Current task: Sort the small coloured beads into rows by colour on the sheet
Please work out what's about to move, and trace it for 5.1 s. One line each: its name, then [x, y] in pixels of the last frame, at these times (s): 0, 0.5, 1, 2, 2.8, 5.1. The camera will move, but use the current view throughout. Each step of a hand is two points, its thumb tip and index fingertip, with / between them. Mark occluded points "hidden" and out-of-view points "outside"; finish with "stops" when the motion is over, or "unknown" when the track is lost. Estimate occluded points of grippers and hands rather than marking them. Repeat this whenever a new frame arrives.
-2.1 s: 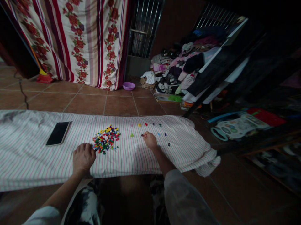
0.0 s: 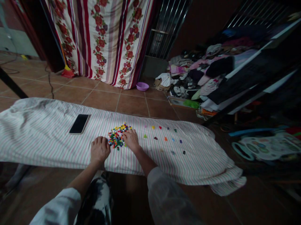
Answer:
left hand: [107, 143]/[106, 142] [107, 143]/[106, 142] [107, 143]/[106, 142] [107, 143]/[105, 142] [107, 143]/[105, 142] [107, 151]/[105, 143]
right hand: [124, 135]/[122, 136] [122, 134]/[122, 135] [122, 135]/[121, 135] [155, 137]/[153, 136] [158, 138]/[156, 138] unknown

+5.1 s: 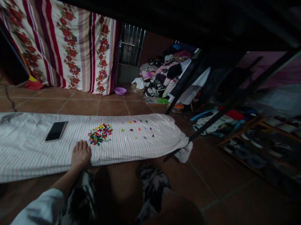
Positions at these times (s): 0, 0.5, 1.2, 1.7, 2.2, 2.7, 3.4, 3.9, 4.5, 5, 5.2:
left hand: [89, 148]/[86, 143] [90, 158]/[88, 150] [87, 154]/[87, 152] [86, 144]/[86, 142] [85, 143]/[87, 141] [85, 143]/[87, 141] [87, 143]/[87, 142] [87, 143]/[87, 142] [87, 143]/[87, 143] stops

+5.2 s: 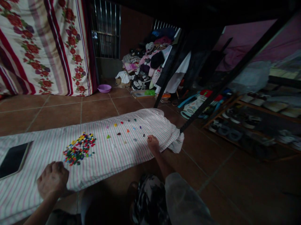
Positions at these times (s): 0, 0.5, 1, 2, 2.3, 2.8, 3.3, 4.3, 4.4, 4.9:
dark green bead: hidden hidden hidden hidden hidden hidden hidden [77, 153] [78, 153] [91, 151]
right hand: [149, 139]/[147, 139] [147, 138]/[145, 135] [148, 138]/[146, 134] [145, 135]/[145, 135] [110, 147]/[108, 145] [74, 160]/[71, 160] [71, 158]/[71, 159] [76, 153]/[80, 150] [78, 153]/[82, 150] [90, 152]/[93, 149]

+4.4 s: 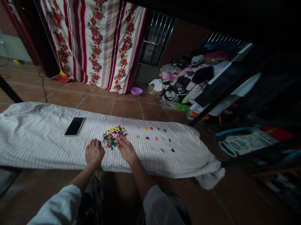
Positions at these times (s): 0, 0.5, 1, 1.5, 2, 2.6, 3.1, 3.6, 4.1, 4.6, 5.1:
dark green bead: [117, 140] [126, 143] [143, 144] [157, 143] [163, 144] [160, 142] [164, 134] [162, 132] [159, 130] stops
right hand: [118, 141]/[120, 139] [127, 144]/[128, 142] [144, 145]/[146, 144] [158, 147]/[159, 143] [163, 147]/[164, 143] [161, 145]/[161, 142] [165, 134]/[166, 134] unknown

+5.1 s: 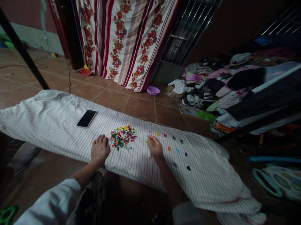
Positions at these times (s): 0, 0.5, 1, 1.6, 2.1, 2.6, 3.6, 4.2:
black bead: hidden hidden hidden hidden [129, 137] [147, 145] hidden [192, 168]

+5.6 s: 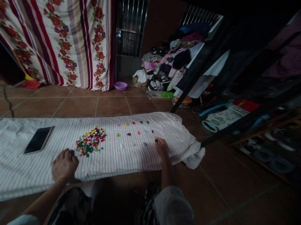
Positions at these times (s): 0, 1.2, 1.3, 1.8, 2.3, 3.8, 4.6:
left hand: [73, 155]/[72, 151] [72, 156]/[73, 152] [72, 156]/[73, 151] [77, 158]/[73, 150] [79, 161]/[76, 152] [90, 166]/[77, 151] [93, 164]/[77, 151]
right hand: [156, 142]/[154, 139] [106, 158]/[103, 157] [106, 158]/[104, 158] [105, 159]/[105, 156] [104, 159]/[104, 156] [103, 162]/[103, 160] [103, 161]/[104, 161]

